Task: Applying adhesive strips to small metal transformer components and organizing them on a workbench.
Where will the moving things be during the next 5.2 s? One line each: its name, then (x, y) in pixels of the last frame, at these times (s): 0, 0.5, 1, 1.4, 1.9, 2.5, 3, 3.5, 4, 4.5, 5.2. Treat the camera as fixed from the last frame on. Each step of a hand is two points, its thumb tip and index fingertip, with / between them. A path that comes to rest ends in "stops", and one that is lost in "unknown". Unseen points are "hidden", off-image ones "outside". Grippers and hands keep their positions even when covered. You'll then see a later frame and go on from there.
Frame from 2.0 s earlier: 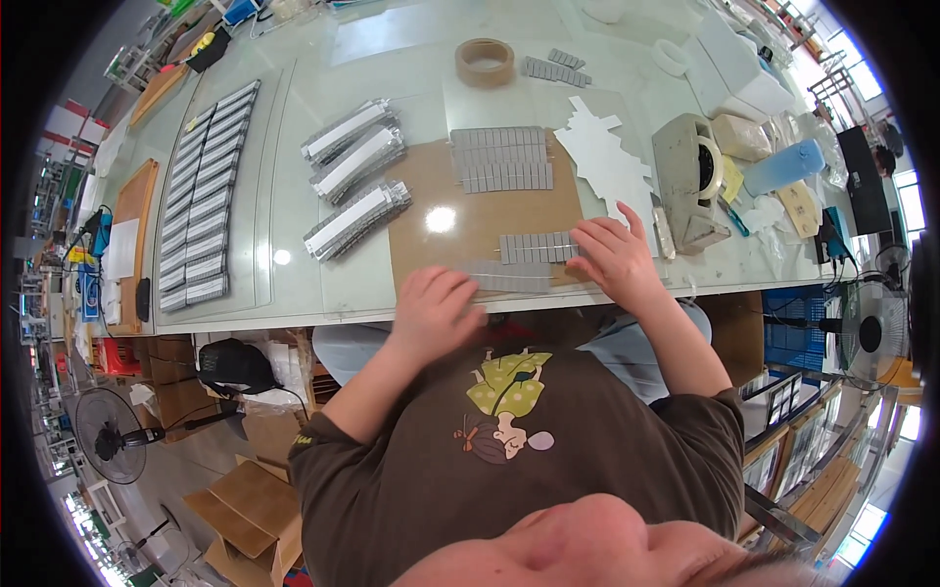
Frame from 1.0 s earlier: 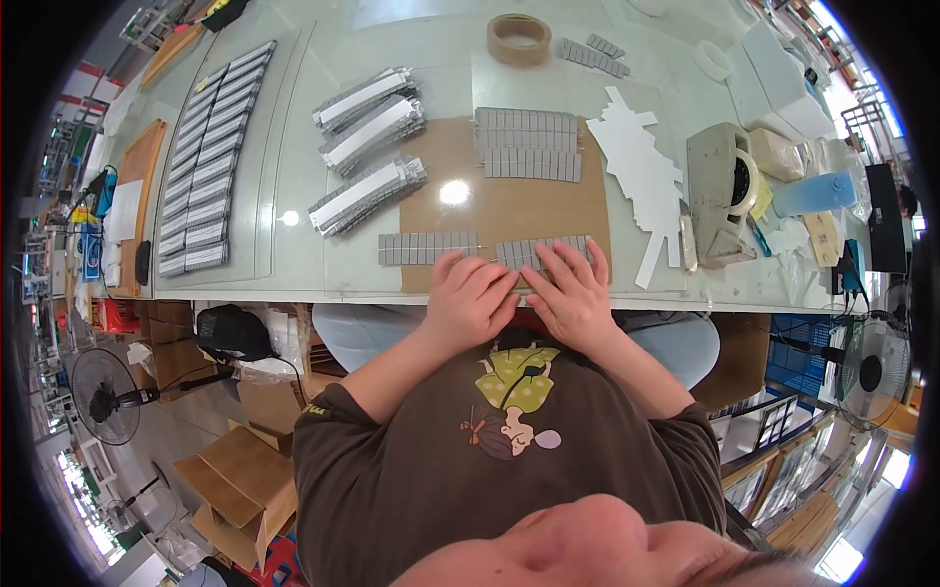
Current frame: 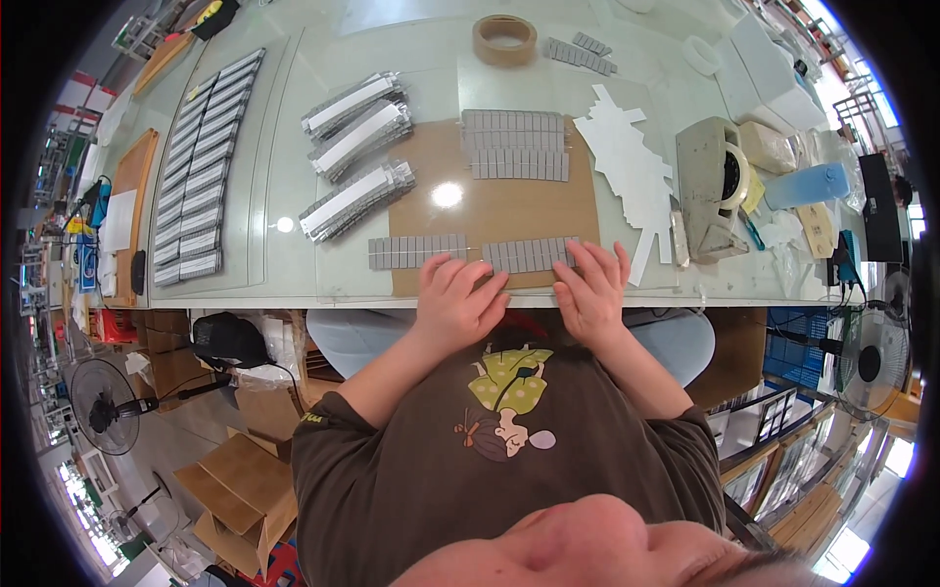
left hand: (500, 296)/(502, 278) (532, 301)/(534, 279) (534, 301)/(534, 275) (530, 301)/(529, 275) (533, 302)/(536, 274) (542, 307)/(543, 271) (545, 309)/(548, 275) (551, 308)/(552, 273) (550, 307)/(552, 273) (556, 315)/(565, 270) (552, 312)/(557, 274)
right hand: (555, 285)/(557, 266) (556, 290)/(558, 267) (548, 296)/(547, 268) (543, 299)/(542, 268) (548, 295)/(549, 266) (552, 290)/(556, 266) (572, 285)/(576, 264) (564, 290)/(565, 266) (568, 288)/(570, 265) (574, 283)/(576, 265) (567, 288)/(568, 265)

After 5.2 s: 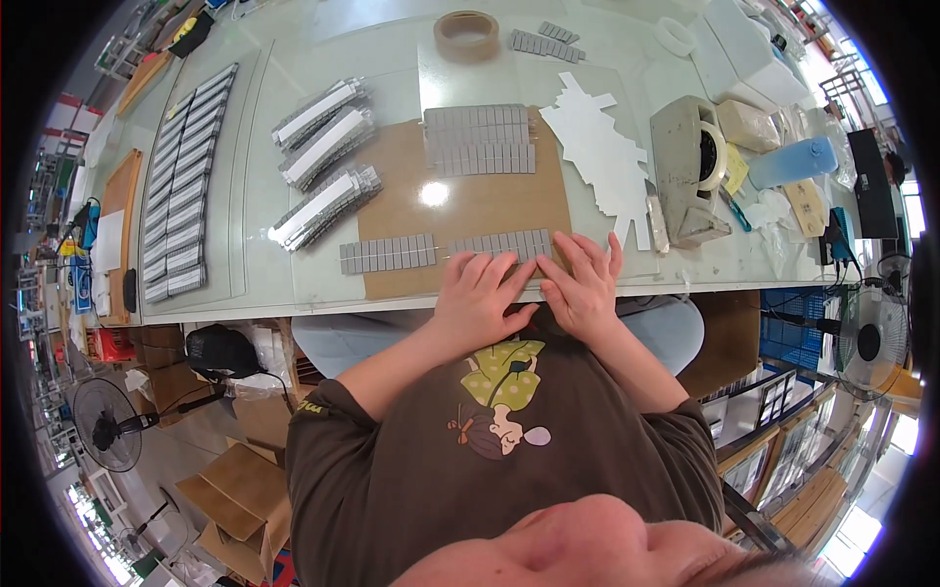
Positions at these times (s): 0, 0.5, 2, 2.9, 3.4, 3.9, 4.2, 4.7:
white adhesive strip: (621, 230) (621, 230) (621, 230) (498, 252) stops
left hand: (529, 306)/(530, 267) (526, 305)/(525, 267) (527, 313)/(531, 273) (469, 299)/(465, 272) stops
right hand: (542, 281)/(542, 258) (538, 286)/(536, 259) (569, 274)/(576, 252) (561, 248)/(562, 232) (540, 239)/(538, 233) (539, 237)/(537, 231) (556, 244)/(560, 224) (714, 238)/(726, 234)

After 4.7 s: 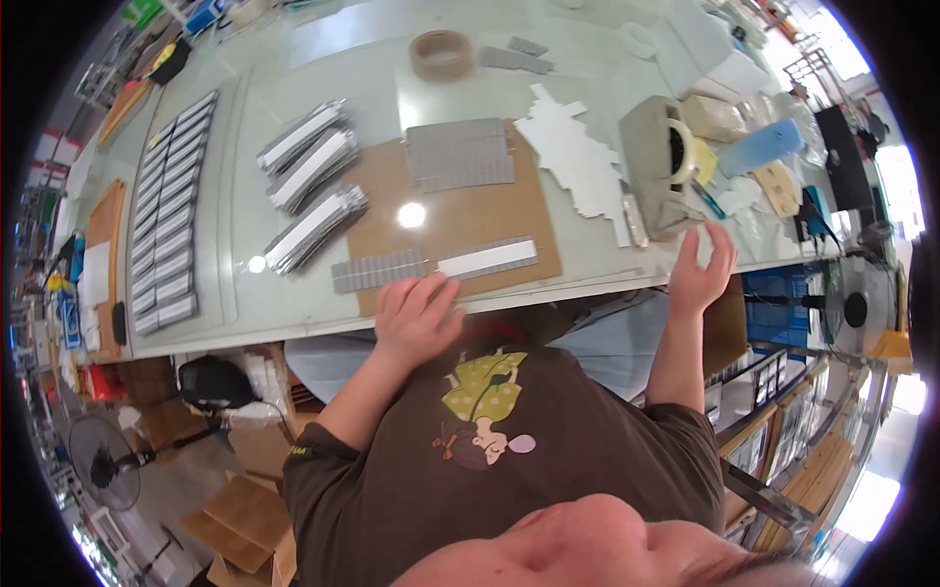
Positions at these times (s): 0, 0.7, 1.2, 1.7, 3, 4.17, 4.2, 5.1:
grey segmented metal strip: (486, 258) (486, 258) (486, 258) (492, 257) (488, 259) (382, 275) (357, 259) (311, 221)
grey segmented metal strip: (379, 270) (379, 270) (379, 270) (379, 270) (379, 270) (379, 270) (379, 270) (451, 256)
white adhesive strip: (486, 258) (486, 258) (486, 258) (496, 255) (487, 258) (382, 275) (357, 259) (308, 223)
left hand: (454, 309)/(452, 286) (451, 310)/(451, 290) (481, 341)/(471, 337) (482, 270)/(477, 258) (438, 308)/(431, 280) (372, 304)/(382, 305) (341, 284)/(350, 286) (455, 312)/(448, 275)
right hand: (688, 228)/(699, 222) (683, 267)/(680, 273) (498, 338)/(497, 330) (528, 260)/(531, 257) (514, 295)/(518, 261) (484, 301)/(482, 268) (478, 299)/(475, 263) (581, 282)/(597, 253)

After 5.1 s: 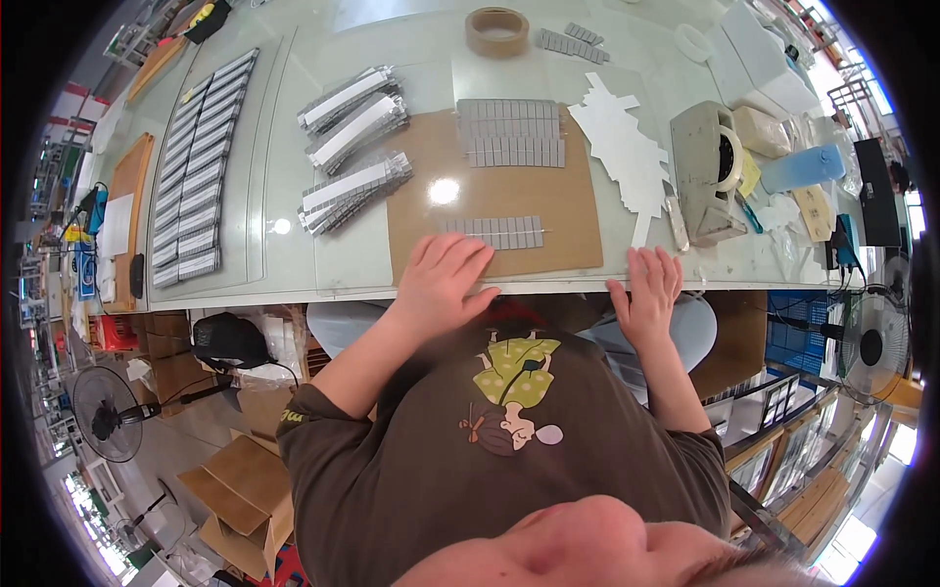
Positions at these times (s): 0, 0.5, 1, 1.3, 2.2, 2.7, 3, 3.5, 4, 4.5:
white adhesive strip: (642, 229) (592, 312) (529, 292) (532, 291) (585, 283) (589, 296) (592, 288) (590, 290) (587, 298) (568, 310)
left hand: (490, 291)/(488, 253) (511, 295)/(507, 261) (526, 292)/(520, 255) (522, 295)/(520, 257) (442, 240)/(450, 224) (446, 254)/(442, 223) (453, 247)/(443, 214) (448, 254)/(447, 237) (448, 256)/(448, 250) (453, 279)/(458, 265)
right hand: (618, 276)/(637, 250) (631, 281)/(628, 277) (536, 276)/(542, 268) (545, 270)/(549, 267) (609, 221)/(609, 218) (621, 232)/(623, 234) (629, 226)/(631, 228) (630, 231)/(630, 229) (615, 235)/(619, 234) (568, 275)/(572, 272)

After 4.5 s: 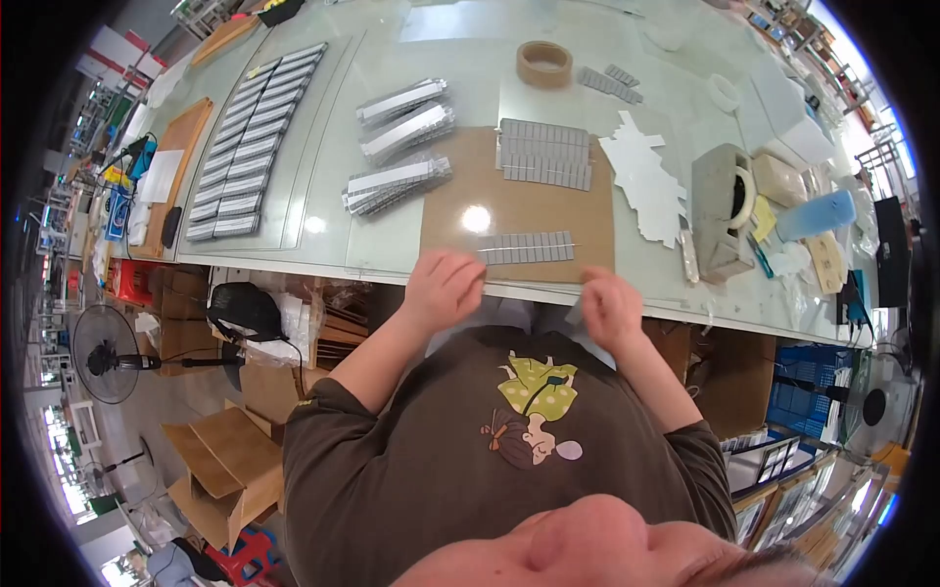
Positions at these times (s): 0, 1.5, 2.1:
left hand: (474, 280)/(481, 266) (492, 300)/(499, 274) (512, 299)/(517, 271)
right hand: (582, 293)/(585, 289) (527, 304)/(531, 298) (532, 301)/(536, 294)

